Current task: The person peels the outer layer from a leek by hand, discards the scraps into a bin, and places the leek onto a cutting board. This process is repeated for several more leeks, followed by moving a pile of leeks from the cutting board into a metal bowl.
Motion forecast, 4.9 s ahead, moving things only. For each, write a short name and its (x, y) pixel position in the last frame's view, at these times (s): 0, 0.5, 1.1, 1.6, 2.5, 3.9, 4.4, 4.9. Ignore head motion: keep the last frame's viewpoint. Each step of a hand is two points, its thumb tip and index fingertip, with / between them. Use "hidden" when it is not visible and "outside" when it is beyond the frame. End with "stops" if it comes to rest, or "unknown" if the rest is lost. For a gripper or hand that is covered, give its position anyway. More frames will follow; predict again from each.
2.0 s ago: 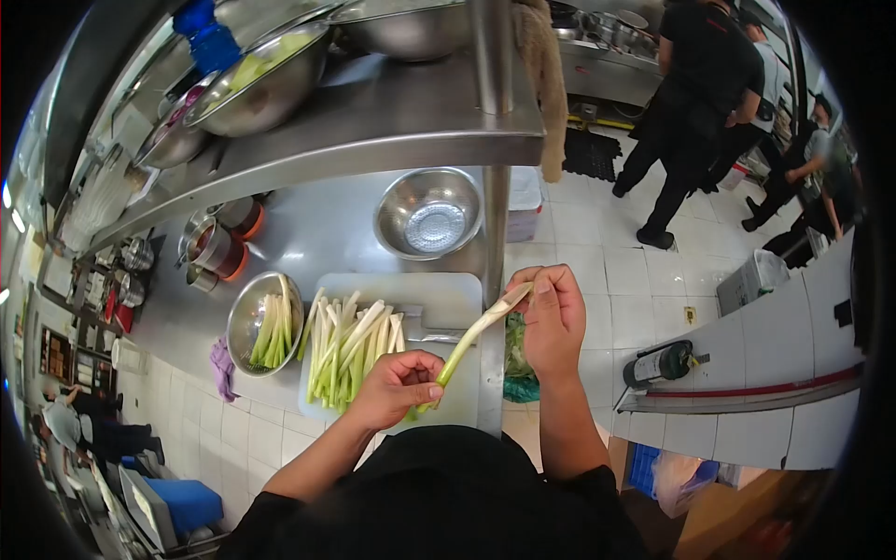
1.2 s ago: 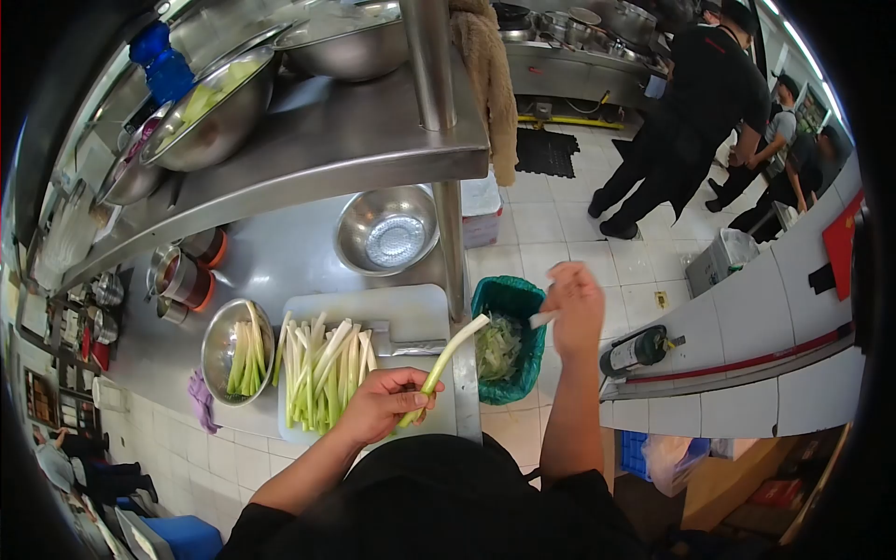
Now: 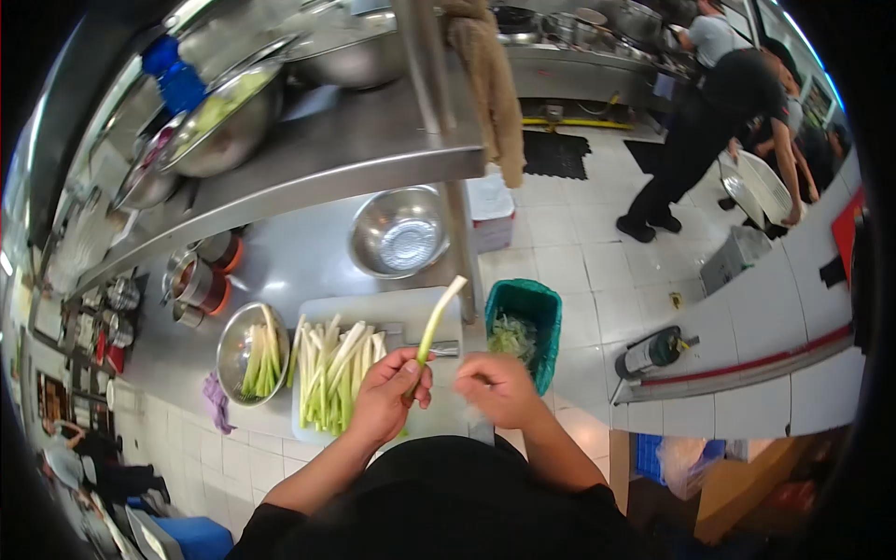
leek: (430, 332) (429, 338) (456, 339) (365, 346) hidden hidden hidden hidden
leek: hidden hidden hidden hidden hidden (367, 358) (404, 354) (417, 351)
left hand: (411, 356)/(426, 351) (409, 359)/(435, 363) (445, 372)/(451, 370) (358, 362)/(362, 358) (248, 364)/(244, 363) (361, 369)/(390, 367) (407, 376)/(419, 365) (404, 372)/(426, 358)
right hand: (456, 379)/(465, 381) (511, 321)/(515, 319) (456, 351)/(459, 356) (515, 324)/(519, 319) (529, 330)/(531, 328) (552, 312)/(548, 314) (424, 381)/(422, 364) (425, 377)/(430, 373)

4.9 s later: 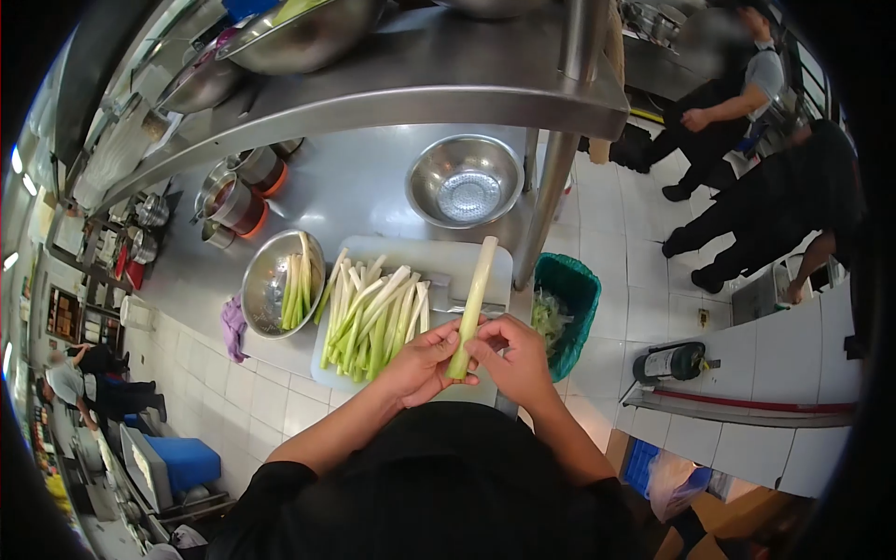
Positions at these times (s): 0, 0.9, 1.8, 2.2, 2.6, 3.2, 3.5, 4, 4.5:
leek: (472, 309) (484, 301) (469, 313) (462, 315) (464, 327) (474, 322) (471, 326) (480, 339) (476, 336)
left hand: (455, 330)/(478, 318) (464, 325)/(478, 308) (472, 332)/(478, 322) (454, 329)/(464, 318) (466, 328)/(460, 323) (482, 333)/(478, 324) (473, 336)/(473, 322) (483, 349)/(476, 345) (475, 332)/(490, 337)
right hand: (474, 339)/(480, 335) (482, 331)/(488, 330) (484, 348)/(488, 340) (473, 354)/(478, 347) (480, 336)/(486, 325) (494, 310)/(505, 316) (506, 304)/(512, 301) (516, 315)/(516, 315) (571, 285)/(577, 288)

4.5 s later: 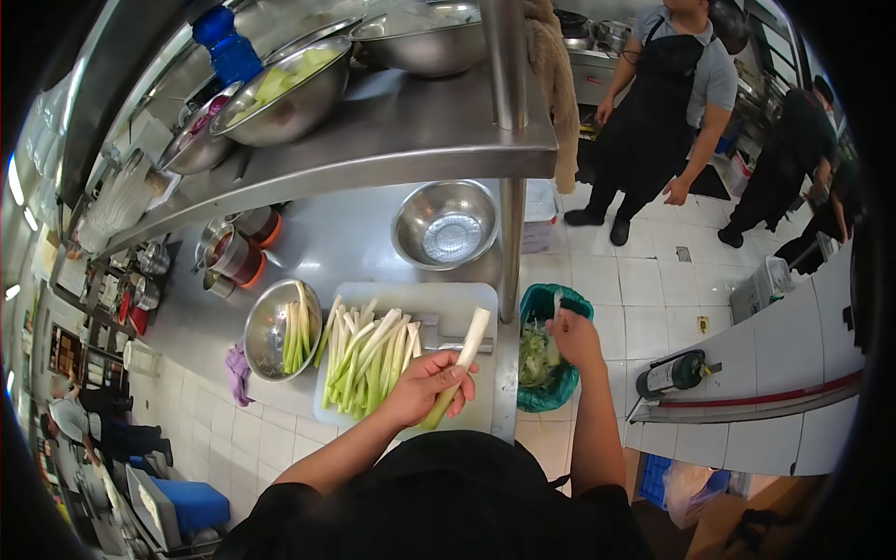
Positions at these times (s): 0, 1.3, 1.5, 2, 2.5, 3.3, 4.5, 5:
leek: (461, 368) (451, 372) (445, 368) (376, 337) (332, 353) hidden hidden hidden
leek: hidden hidden hidden hidden hidden hidden (347, 306) (438, 343)
left hand: (459, 364)/(474, 368) (456, 378)/(460, 352) (452, 371)/(452, 347) (385, 338)/(384, 342) (337, 353)/(331, 330) (323, 335)/(321, 332) (348, 325)/(350, 316) (439, 361)/(446, 339)
right hand: (555, 312)/(562, 314) (494, 355)/(493, 349) (498, 352)/(496, 347) (516, 353)/(514, 348) (550, 339)/(547, 330) (545, 343)/(546, 338) (485, 348)/(484, 336) (444, 334)/(453, 327)

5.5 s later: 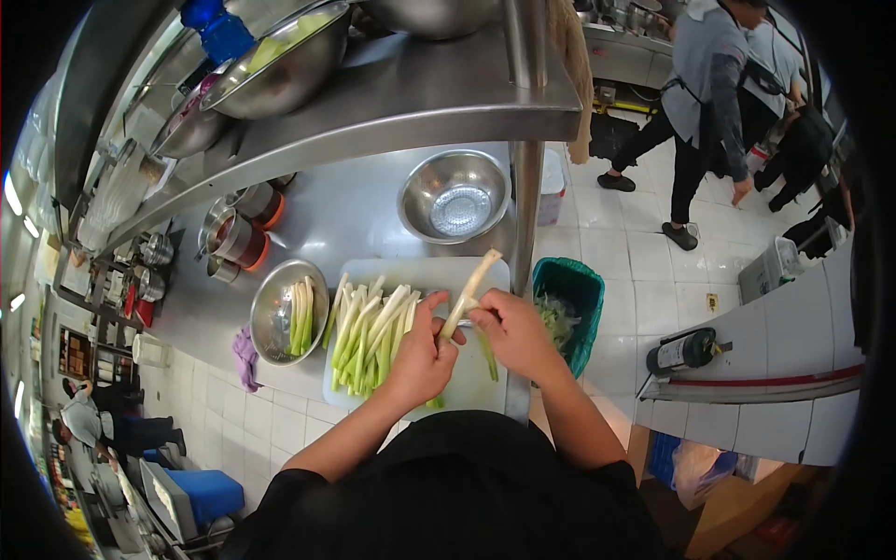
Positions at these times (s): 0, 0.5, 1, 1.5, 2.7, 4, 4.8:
leek: (454, 319) (477, 331) (379, 317) hidden hidden hidden hidden
leek: hidden hidden hidden hidden (407, 311) (440, 333) (472, 339)
peeled leek skin strip: (483, 339) (612, 282) (559, 298) hidden hidden hidden hidden
left hand: (448, 338)/(442, 296) (465, 346)/(467, 328) (372, 327)/(371, 318) (331, 326)/(328, 321) (431, 343)/(436, 324) (432, 351)/(434, 336) (462, 358)/(465, 346)
right hand: (471, 313)/(481, 311) (607, 251)/(605, 257) (568, 289)/(575, 284) (570, 319)/(575, 313) (439, 358)/(451, 347) (648, 273)/(646, 281) (496, 317)/(503, 285)

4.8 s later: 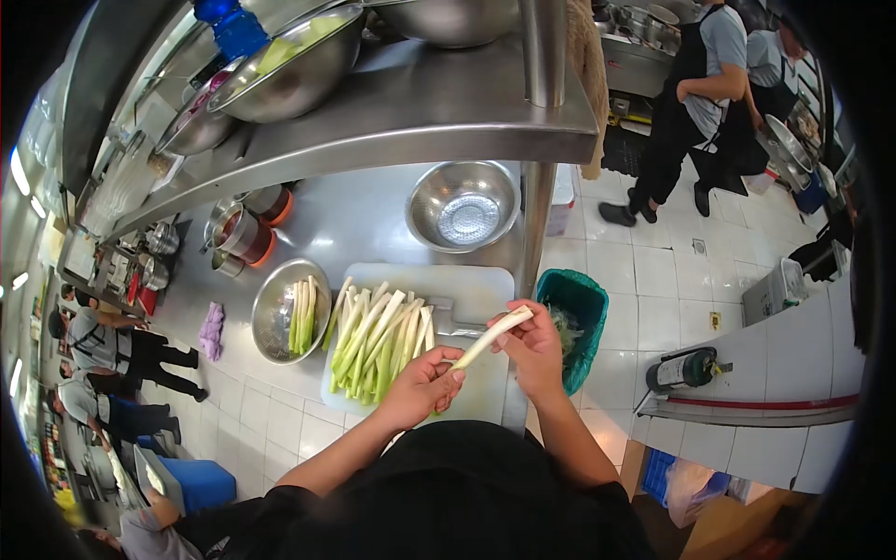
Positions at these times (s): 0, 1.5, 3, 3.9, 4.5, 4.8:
leek: (473, 351) (467, 348) (478, 349) (454, 355) (350, 325) (338, 325)
left hand: (462, 370)/(466, 358) (446, 356)/(461, 360) (451, 364)/(464, 371) (433, 357)/(455, 376) (348, 337)/(341, 327) (329, 324)/(331, 328)
right hand: (499, 331)/(507, 300) (503, 317)/(507, 316) (506, 315)/(507, 298) (555, 292)/(550, 290) (567, 317)/(566, 314) (567, 326)/(566, 328)

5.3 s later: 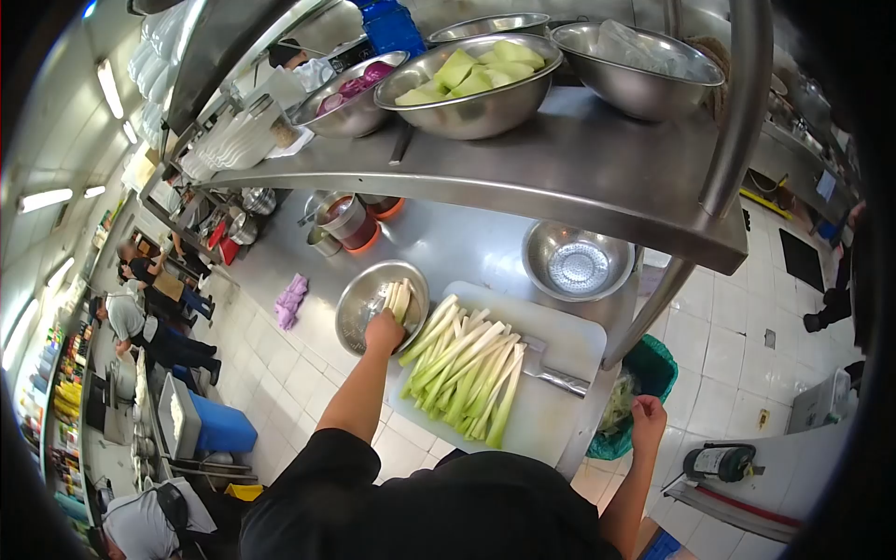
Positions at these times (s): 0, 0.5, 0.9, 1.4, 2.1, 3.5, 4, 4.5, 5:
leek: (391, 305) (435, 312) (507, 350) (535, 369) (547, 382) (571, 393) (577, 398) stops
left hand: (401, 324)/(390, 320) (425, 320)/(447, 322) (511, 390)/(522, 373) (533, 414)/(522, 399) (536, 426)/(532, 416) (533, 414)/(543, 412) (542, 419)/(548, 410) (542, 423)/(548, 413) (544, 419)/(547, 405)
right hand: (636, 398)/(636, 398) (603, 397)/(602, 393) (513, 418)/(517, 405) (543, 407)/(544, 398) (546, 409)/(550, 404) (659, 371)/(661, 376) (598, 391)/(597, 374) (597, 397)/(598, 382) (596, 392)/(596, 382)

